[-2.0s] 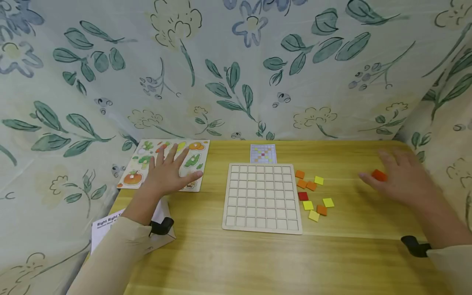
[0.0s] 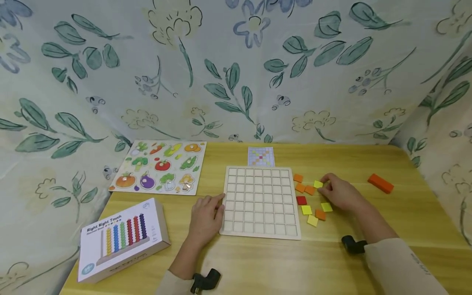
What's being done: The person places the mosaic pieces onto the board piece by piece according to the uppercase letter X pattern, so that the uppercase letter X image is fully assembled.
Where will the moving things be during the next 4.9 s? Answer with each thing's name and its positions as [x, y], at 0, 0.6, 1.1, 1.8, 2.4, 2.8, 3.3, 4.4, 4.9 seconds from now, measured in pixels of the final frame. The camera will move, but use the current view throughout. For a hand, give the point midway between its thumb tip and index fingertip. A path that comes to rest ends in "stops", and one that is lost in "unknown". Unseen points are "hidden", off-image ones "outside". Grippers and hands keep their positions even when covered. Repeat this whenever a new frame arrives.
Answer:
yellow square tile: [318, 184] [284, 179] [240, 178] stops
orange square tile: [298, 178] [298, 178] [298, 178] [298, 178] [298, 178] [298, 178] [298, 178] [295, 176] [279, 181]
right hand: [324, 188] [290, 183] [245, 181] [245, 182] [250, 180] [282, 173] [306, 178] [302, 177] [285, 182]

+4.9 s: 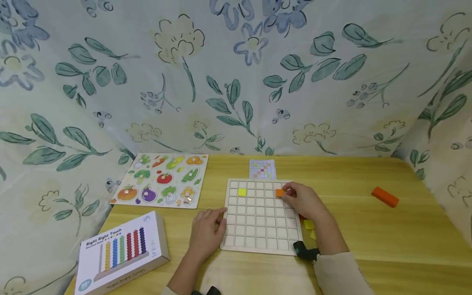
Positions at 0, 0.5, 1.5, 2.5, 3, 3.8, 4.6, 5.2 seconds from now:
yellow square tile: [331, 220] [331, 220] [331, 220] [330, 218] [313, 209] [259, 205] [250, 200] [251, 200]
right hand: [286, 194] [285, 194] [324, 203] [337, 219] [319, 213] [265, 209] [256, 202] [305, 195]

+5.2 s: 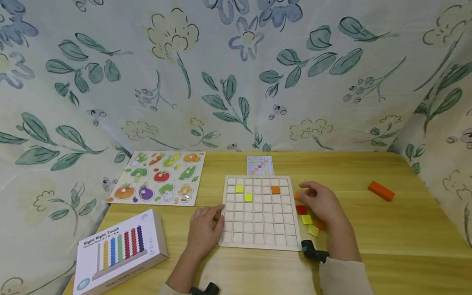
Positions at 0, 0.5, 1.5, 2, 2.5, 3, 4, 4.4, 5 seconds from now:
orange square tile: [297, 197] [299, 196] [283, 194] [268, 198] stops
red square tile: [301, 210] [301, 210] hidden hidden hidden hidden [303, 208] [301, 206] [266, 208]
right hand: [302, 191] [306, 197] [288, 196] [274, 199] [272, 199] [292, 194] [312, 209] [308, 208] [273, 211]

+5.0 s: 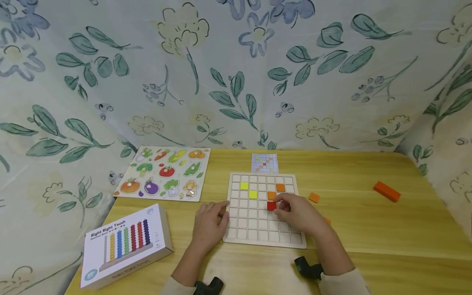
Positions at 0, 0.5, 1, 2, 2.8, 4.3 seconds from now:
orange square tile: [314, 197] [314, 197] [314, 197] [315, 198] [296, 196] [254, 213]
right hand: [278, 209] [269, 208] [269, 206] [323, 202] [302, 199] [259, 216]

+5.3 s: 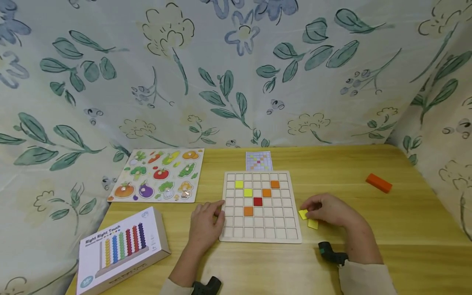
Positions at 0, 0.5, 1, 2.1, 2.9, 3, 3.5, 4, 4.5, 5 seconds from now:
yellow square tile: [303, 214] [306, 203] [292, 200] [269, 211] stops
orange square tile: [320, 217] [320, 217] hidden hidden hidden hidden [318, 210] [306, 206] [258, 222] [239, 221]
right hand: [309, 213] [312, 206] [296, 204] [282, 207] [309, 204] [317, 209] [326, 214] [313, 211] [266, 226] [247, 224]

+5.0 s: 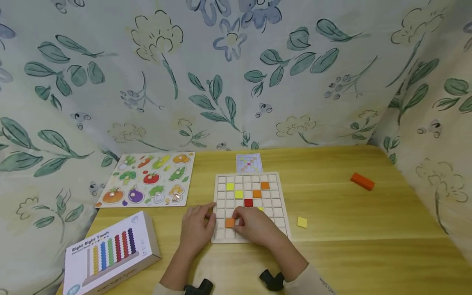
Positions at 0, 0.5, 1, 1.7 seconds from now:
right hand: [238, 225] [237, 224] [256, 217] [304, 224]

